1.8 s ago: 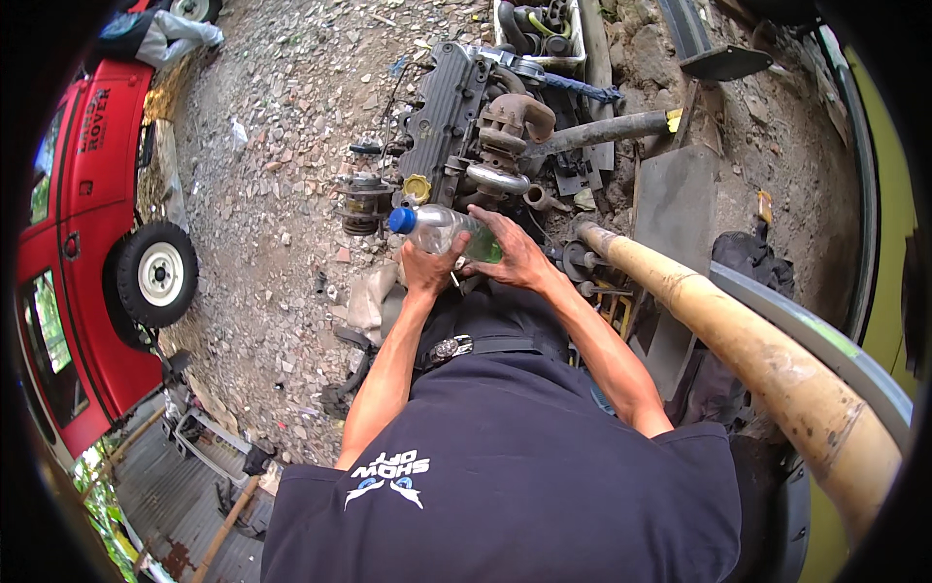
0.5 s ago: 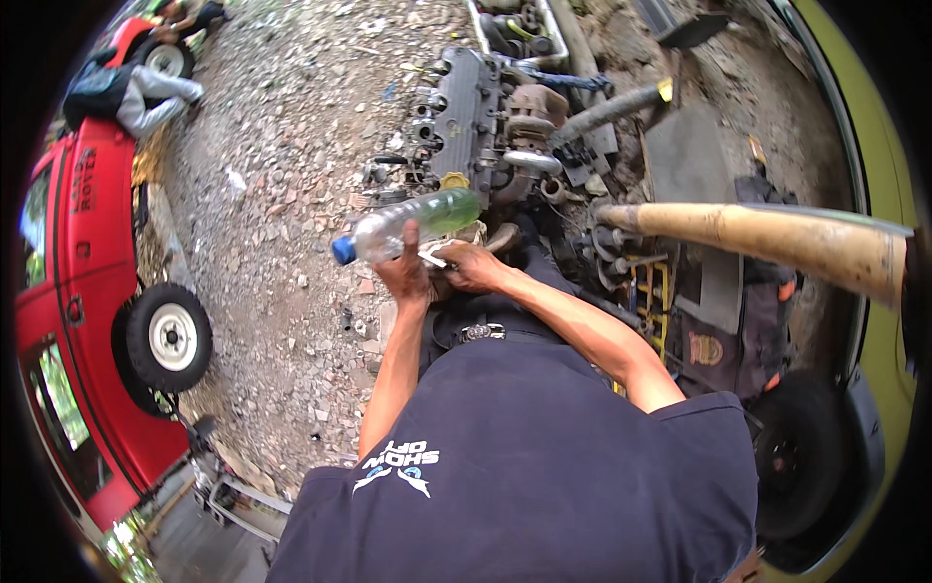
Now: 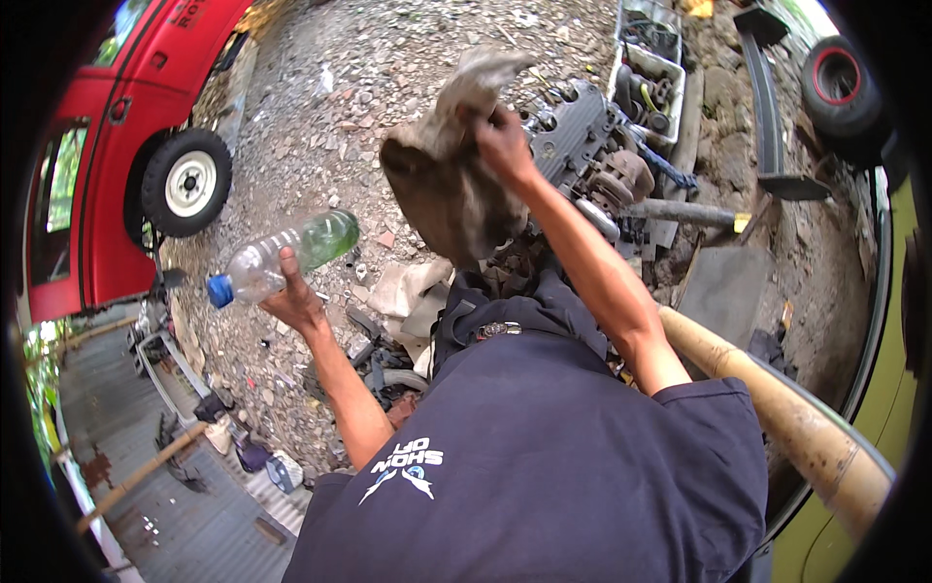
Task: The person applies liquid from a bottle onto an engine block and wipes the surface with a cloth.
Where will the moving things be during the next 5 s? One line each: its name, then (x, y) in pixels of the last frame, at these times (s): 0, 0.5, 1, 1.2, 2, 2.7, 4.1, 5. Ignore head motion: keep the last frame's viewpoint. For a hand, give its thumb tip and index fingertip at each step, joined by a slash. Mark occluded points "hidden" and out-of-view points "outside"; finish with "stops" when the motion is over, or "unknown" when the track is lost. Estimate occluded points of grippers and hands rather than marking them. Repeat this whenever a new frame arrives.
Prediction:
clear plastic bottle with blue cap and green liquid: (285, 257) (372, 241) (463, 202) (509, 182) (584, 232) (655, 225) (634, 174) (609, 210)
dirty brown cloth bundled with white gloves: (451, 168) (435, 94) (461, 159) stops
thin metal hand tool: hidden hidden hidden hidden (556, 237) (537, 221) (528, 230) (552, 248)
left hand: (291, 248)/(262, 247) (396, 230)/(368, 225) (493, 207)/(456, 192) (529, 189)/(494, 175) (579, 246)/(560, 223) (542, 220)/(547, 203) (538, 230)/(533, 211) (573, 226)/(558, 218)
right hand: (464, 117)/(457, 109) (453, 154)/(443, 133) (512, 182)/(509, 175) (547, 177)/(546, 174) (580, 260)/(593, 225) (647, 242)/(665, 225) (654, 192)/(656, 172) (597, 238)/(617, 216)

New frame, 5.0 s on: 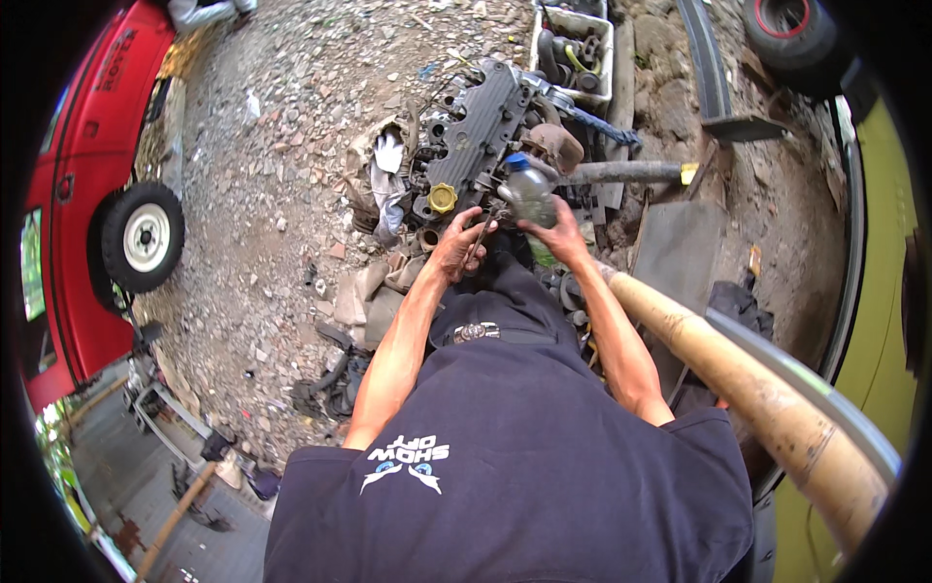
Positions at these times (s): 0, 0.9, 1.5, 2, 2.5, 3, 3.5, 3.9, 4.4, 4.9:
clear plastic bottle with blue cap and green liquid: (530, 194) (421, 188) (453, 178) (479, 190) (446, 194) (477, 148) (489, 117) (501, 123) stops
thin metal hand tool: (473, 246) (482, 235) (489, 228) (579, 167) (560, 157) (573, 150) (576, 155) (574, 153) (574, 151) (558, 156)
left hand: (488, 222)/(477, 212) (450, 178)/(439, 175) (469, 169)/(456, 177) (503, 192)/(478, 191) (461, 191)/(440, 196) (494, 161)/(464, 150) (506, 132)/(487, 127) (504, 151)/(471, 134) (522, 144)/(473, 105) (537, 216)/(510, 185)
right hand: (520, 226)/(542, 197) (432, 256)/(441, 231) (482, 227)/(480, 222) (581, 170)/(581, 164) (562, 156)/(566, 156) (586, 151)/(585, 150) (590, 159)/(588, 159) (589, 157)/(585, 157) (578, 147)/(581, 149) (557, 155)/(560, 155)

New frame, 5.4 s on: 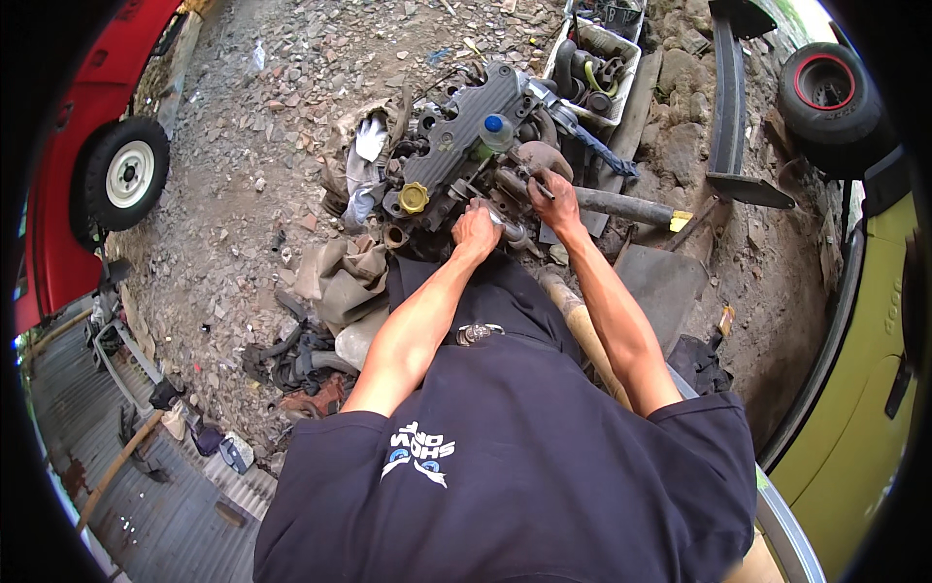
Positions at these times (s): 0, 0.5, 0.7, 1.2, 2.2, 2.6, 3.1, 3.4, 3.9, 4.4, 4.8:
thin metal hand tool: (537, 182) (529, 178) (529, 173) (538, 163) (539, 171) (540, 167) (545, 169) (541, 174) (550, 166) (539, 177) (564, 176)
right hand: (529, 182)/(532, 177) (525, 173)/(528, 169) (529, 169)/(530, 166) (529, 168)/(531, 164) (529, 175)/(531, 169) (527, 171)/(530, 165) (530, 172)/(532, 168) (528, 172)/(530, 170) (533, 170)/(536, 167) (530, 170)/(533, 168) (542, 167)/(545, 166)

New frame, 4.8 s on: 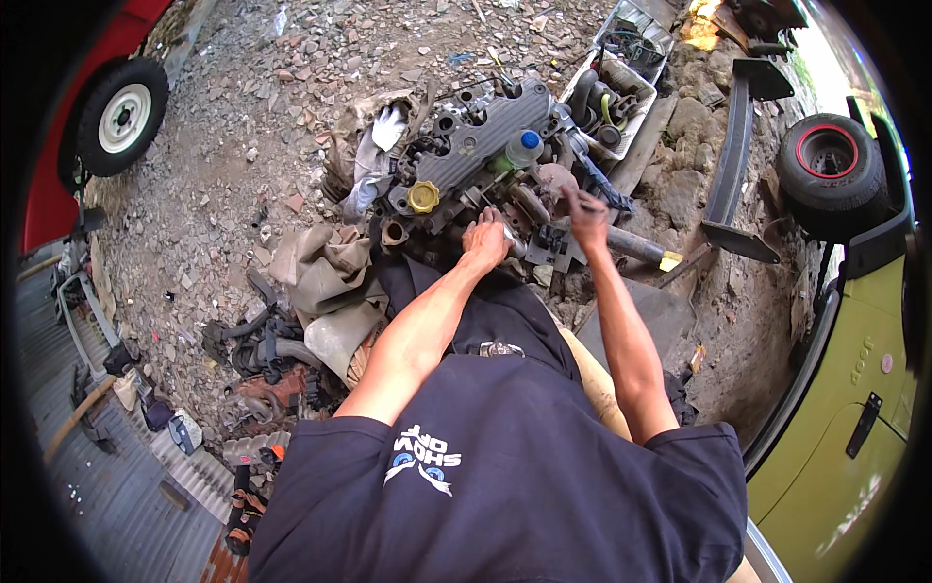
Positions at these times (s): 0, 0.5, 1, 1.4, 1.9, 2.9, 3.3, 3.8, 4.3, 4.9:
thin metal hand tool: (582, 204) (575, 192) (543, 176) (549, 214) (547, 188) (549, 181) (536, 187) (553, 181) (541, 182) (541, 185)
right hand: (564, 192)/(565, 191) (554, 188)/(554, 185) (531, 178)/(532, 174) (535, 201)/(535, 200) (537, 189)/(537, 181) stops

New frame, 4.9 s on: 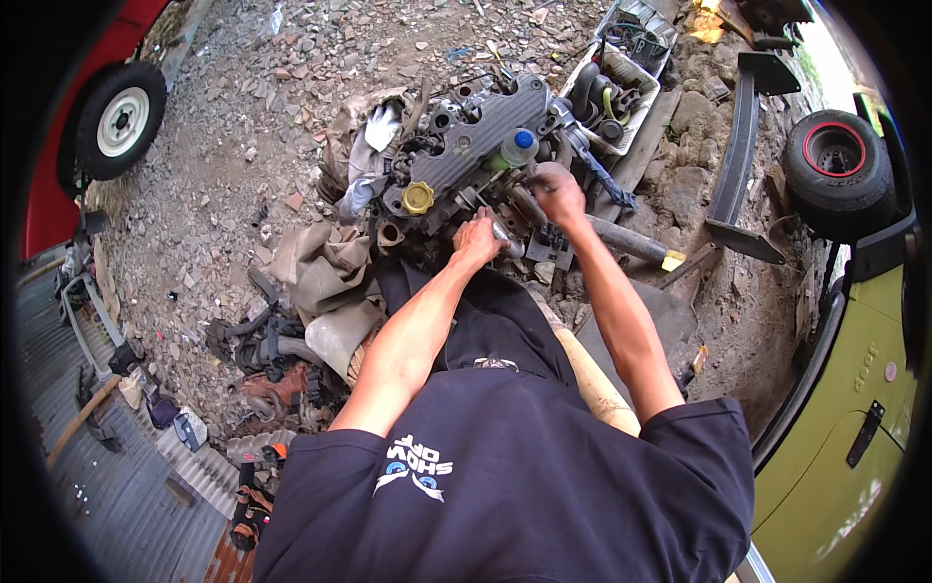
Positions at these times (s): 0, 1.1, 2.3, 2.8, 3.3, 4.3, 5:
thin metal hand tool: (539, 184) (534, 196) (541, 180) (585, 173) (580, 205) (547, 194) (571, 220)
right hand: (538, 184)/(533, 179) (534, 191)/(527, 183) (531, 184)/(527, 179) (565, 182)/(564, 176) (554, 197)/(554, 190) (537, 196)/(542, 192) (560, 209)/(558, 208)

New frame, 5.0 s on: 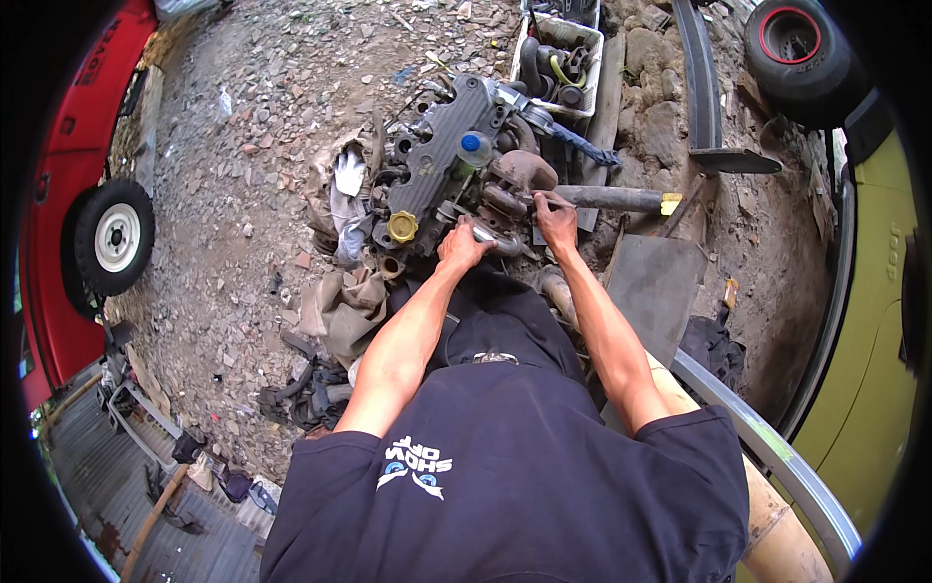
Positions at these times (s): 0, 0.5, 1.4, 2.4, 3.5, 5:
thin metal hand tool: (550, 201) (546, 188) (523, 206) (525, 175) (501, 196) (514, 181)
right hand: (535, 195)/(535, 194) (528, 179)/(522, 186) (512, 189)/(513, 191) (506, 177)/(512, 175) (511, 194)/(506, 187) (510, 191)/(501, 183)

